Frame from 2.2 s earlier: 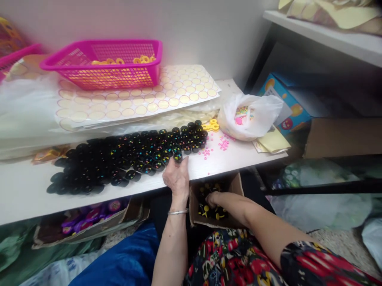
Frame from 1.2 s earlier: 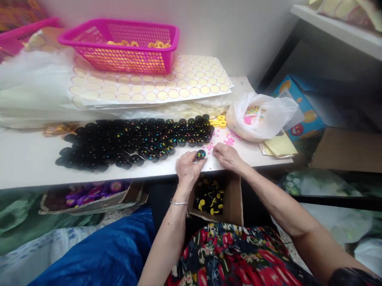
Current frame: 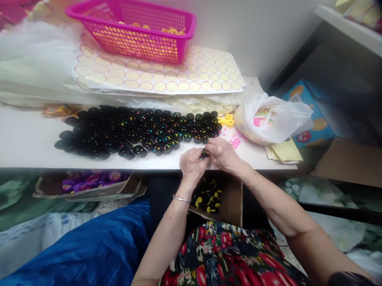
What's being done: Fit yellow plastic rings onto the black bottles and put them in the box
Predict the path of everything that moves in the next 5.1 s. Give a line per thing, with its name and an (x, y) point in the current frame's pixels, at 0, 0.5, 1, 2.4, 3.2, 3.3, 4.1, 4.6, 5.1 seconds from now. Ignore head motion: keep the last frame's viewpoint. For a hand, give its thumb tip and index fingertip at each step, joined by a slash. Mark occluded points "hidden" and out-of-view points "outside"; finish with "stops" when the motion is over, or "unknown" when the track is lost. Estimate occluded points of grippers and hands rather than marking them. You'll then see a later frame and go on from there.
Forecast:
yellow plastic ring with cap: hidden hidden hidden hidden (227, 132) (228, 131) (201, 151) (206, 152) (206, 151)
left hand: (208, 156)/(203, 158) (208, 156)/(203, 158) (206, 155)/(201, 155) (206, 157)/(201, 157) (208, 157)/(203, 158) (209, 159)/(203, 156) (198, 147)/(199, 152) (208, 147)/(207, 154) (207, 146)/(207, 153)
right hand: (209, 151)/(208, 156) (225, 144)/(224, 145) (249, 134)/(243, 131) (228, 128)/(225, 127) (231, 133)/(231, 129) (227, 136)/(227, 129) (205, 153)/(202, 150) (209, 144)/(205, 151) (208, 143)/(207, 150)

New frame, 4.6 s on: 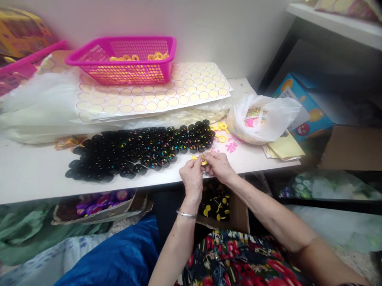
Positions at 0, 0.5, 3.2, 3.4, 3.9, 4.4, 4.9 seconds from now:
black bottle: hidden hidden (164, 161) (165, 160) (193, 165) (199, 161) (199, 161)
left hand: (202, 157)/(204, 164) (201, 156)/(203, 163) (172, 162)/(162, 160) (172, 161)/(164, 160) (197, 167)/(192, 163) (204, 165)/(199, 159) (205, 165)/(201, 162)
right hand: (203, 154)/(201, 160) (202, 153)/(203, 160) (214, 215)/(212, 211) (222, 189)/(218, 190) (219, 152)/(218, 155) (222, 154)/(219, 157) (208, 158)/(206, 160)

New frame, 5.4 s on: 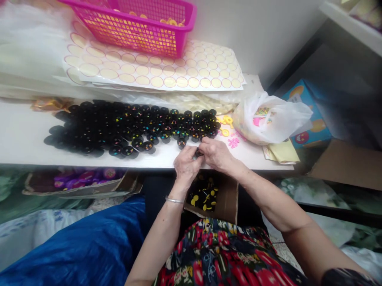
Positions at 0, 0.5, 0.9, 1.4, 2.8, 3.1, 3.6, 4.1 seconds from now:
black bottle: (199, 153) (200, 151) (201, 152) (201, 152) (202, 155) (201, 154) (213, 180) (215, 181)
yellow plastic ring with cap: (225, 132) (224, 131) (230, 135) (204, 167) (202, 151) (201, 150) (214, 176) (220, 181)
left hand: (201, 156)/(201, 154) (205, 155)/(201, 152) (199, 159)/(195, 152) (205, 161)/(202, 166) (201, 144)/(200, 152) (208, 153)/(203, 153) (218, 185)/(216, 173) (223, 194)/(222, 174)
right hand: (203, 150)/(203, 156) (227, 135)/(225, 135) (230, 137)/(228, 139) (204, 173)/(202, 163) (200, 143)/(202, 149) (203, 145)/(204, 151) (217, 155)/(211, 169) unknown

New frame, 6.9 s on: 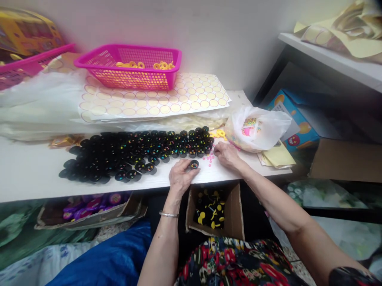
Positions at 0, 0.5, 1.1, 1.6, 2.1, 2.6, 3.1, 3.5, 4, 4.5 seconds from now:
black bottle: (194, 164) (194, 165) (194, 165) (194, 165) (192, 167) (193, 166) (194, 167) (194, 172) stops
yellow plastic ring with cap: hidden hidden hidden hidden hidden hidden (216, 136) (199, 163) (197, 167) (198, 168)
left hand: (198, 169)/(194, 163) (199, 169)/(195, 163) (198, 169)/(195, 163) (201, 170)/(196, 164) (197, 170)/(197, 164) (198, 169)/(196, 164) (201, 171)/(196, 165) (187, 169)/(186, 164) (194, 162)/(196, 162) (196, 163)/(197, 162)
right hand: (217, 152)/(214, 154) (217, 152)/(216, 155) (218, 150)/(218, 152) (210, 155)/(208, 156) (197, 163)/(198, 167) (201, 159)/(199, 162) (224, 139)/(220, 137) (210, 165)/(204, 166) (204, 169)/(198, 169) (198, 162)/(197, 165)

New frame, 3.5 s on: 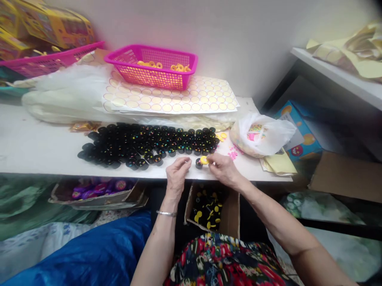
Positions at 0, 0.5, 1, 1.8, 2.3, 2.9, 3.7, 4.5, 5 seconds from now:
black bottle: (199, 164) (199, 164) (199, 164) (204, 162) (204, 162) (208, 155) (218, 184) (229, 193) (227, 194)
yellow plastic ring with cap: (204, 160) (201, 163) (202, 164) (203, 163) (202, 162) (207, 157) (212, 180) (221, 187) (220, 188)
left hand: (192, 163)/(192, 159) (200, 158)/(201, 158) (202, 159)/(202, 158) (203, 159)/(203, 159) (202, 155)/(203, 161) (206, 153)/(204, 159) (218, 187)/(216, 177) (226, 197)/(224, 183) (226, 198)/(223, 186)
right hand: (214, 163)/(209, 162) (208, 165)/(202, 165) (203, 159)/(202, 162) (201, 155)/(201, 162) (200, 155)/(201, 161) (201, 161)/(204, 159) (217, 176)/(213, 174) (235, 195)/(217, 181) (234, 204)/(218, 184)

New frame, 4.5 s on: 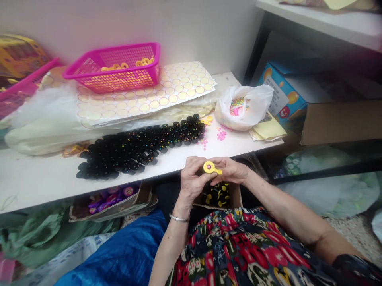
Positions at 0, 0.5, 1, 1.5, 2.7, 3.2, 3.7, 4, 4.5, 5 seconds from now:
black bottle: (208, 170) (207, 171) (210, 174) (213, 177) (198, 173) hidden hidden hidden hidden hidden
black bottle: hidden hidden hidden hidden hidden (185, 140) (186, 141) (187, 141) (190, 146) (191, 146)
yellow plastic ring with cap: (209, 167) (207, 168) (218, 174) (217, 175) (203, 170) hidden hidden hidden hidden hidden
left hand: (216, 174)/(211, 163) (215, 175)/(210, 166) (220, 178)/(221, 171) (221, 179)/(221, 172) (206, 175)/(205, 170) (186, 153)/(185, 150) (188, 143)/(187, 147) (189, 145)/(187, 150) (195, 149)/(190, 147) (196, 149)/(192, 149)
right hand: (221, 170)/(205, 163) (222, 178)/(207, 165) (217, 186)/(208, 170) (220, 176)/(209, 169) (200, 179)/(198, 176) unknown

